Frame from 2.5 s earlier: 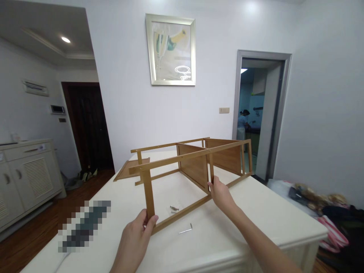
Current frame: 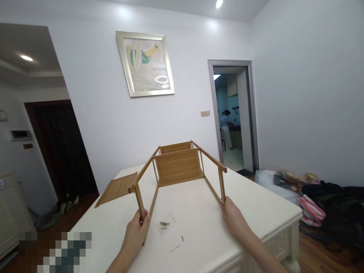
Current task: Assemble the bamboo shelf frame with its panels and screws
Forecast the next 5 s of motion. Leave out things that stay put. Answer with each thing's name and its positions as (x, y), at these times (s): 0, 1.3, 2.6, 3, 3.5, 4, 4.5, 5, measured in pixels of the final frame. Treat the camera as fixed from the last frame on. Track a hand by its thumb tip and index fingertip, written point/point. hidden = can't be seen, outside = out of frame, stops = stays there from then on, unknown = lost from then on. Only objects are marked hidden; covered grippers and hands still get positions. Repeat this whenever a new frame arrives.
bamboo shelf frame: (179, 168) (170, 170) (170, 170) (170, 169) (170, 170) (172, 170) (169, 169) (168, 169)
metal hex key: (177, 246) (177, 246) (188, 250) (189, 228) (184, 226) stops
left hand: (149, 214)/(148, 214) (147, 212)/(146, 223) stops
right hand: (225, 204)/(222, 204) (198, 213)/(194, 209) (195, 237)/(191, 231) (205, 227)/(198, 235) (203, 215)/(196, 216) (225, 201)/(224, 202) (218, 202)/(218, 198) (183, 237)/(179, 224)

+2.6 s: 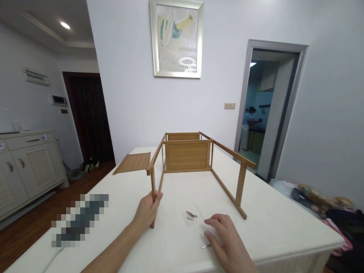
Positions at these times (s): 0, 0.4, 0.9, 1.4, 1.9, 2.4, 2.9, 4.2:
metal hex key: (206, 246) (207, 223) stops
clear plastic bag with screws: (192, 215) (192, 215) (192, 215) (192, 215) (192, 215) (193, 217) (191, 231) (190, 226)
left hand: (161, 193)/(158, 203) (161, 193)/(158, 202) (165, 196)/(160, 204) (159, 197)/(162, 206) (157, 194)/(160, 203) (157, 194)/(160, 203) (157, 194)/(160, 203) (156, 192)/(157, 190)
right hand: (208, 230)/(203, 223) (217, 223)/(209, 228) (218, 212)/(209, 210) (244, 203)/(240, 204) (236, 203)/(236, 199) (195, 226)/(190, 212) (195, 242)/(189, 226) (212, 215)/(209, 211)

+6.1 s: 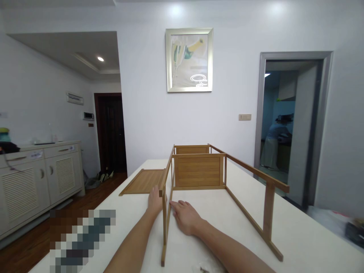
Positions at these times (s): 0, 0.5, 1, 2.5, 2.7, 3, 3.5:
bamboo shelf panel: (144, 181) (144, 181) (138, 187) (140, 181) (140, 180) (138, 183) (160, 207)
left hand: (164, 193)/(161, 191) (164, 198)/(160, 197) (166, 197)/(164, 192) (168, 182)/(171, 182) (169, 183)/(172, 183) (164, 179)/(166, 180) (155, 173)/(154, 176)
right hand: (175, 213)/(170, 202) (175, 212)/(170, 201) (175, 212)/(170, 201) (176, 213)/(170, 202) (176, 213)/(170, 202) (176, 213)/(171, 201) (181, 210)/(178, 199)

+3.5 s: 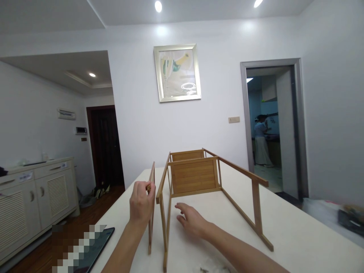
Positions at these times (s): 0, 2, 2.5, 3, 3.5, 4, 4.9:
bamboo shelf panel: (152, 207) (195, 219) (215, 217) (217, 212) (200, 210) (195, 210) (197, 201)
left hand: (151, 183)/(151, 185) (149, 228)/(149, 214) (176, 225)/(175, 221) (182, 221)/(180, 213) (170, 214)/(167, 213) (164, 211)/(161, 212) (168, 209)/(164, 199)
right hand: (179, 215)/(175, 205) (248, 228)/(243, 213) (255, 218)/(253, 210) (258, 217)/(255, 208) (245, 218)/(241, 209) (241, 217)/(233, 207) (231, 205)/(229, 196)

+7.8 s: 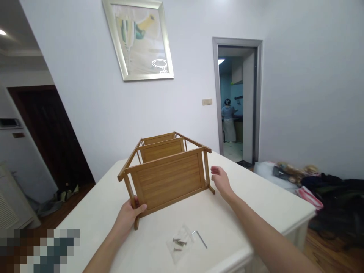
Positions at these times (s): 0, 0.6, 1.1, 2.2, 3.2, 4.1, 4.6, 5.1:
single metal screw: hidden hidden hidden hidden hidden hidden (175, 238) (157, 214)
right hand: (211, 177)/(209, 170) (206, 189)/(206, 186) (206, 187)/(206, 180) (202, 188)/(202, 185) (202, 184)/(201, 182) stops

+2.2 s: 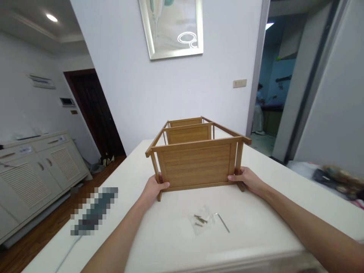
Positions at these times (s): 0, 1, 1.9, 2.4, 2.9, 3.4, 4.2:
single metal screw: hidden hidden hidden (197, 218) (182, 193) (152, 162) (150, 153)
left hand: (172, 184)/(167, 177) (171, 177)/(168, 178) (194, 209)/(199, 213) (190, 218)/(197, 218) (179, 194)/(181, 195) (149, 160)/(150, 162) (148, 149)/(151, 150)

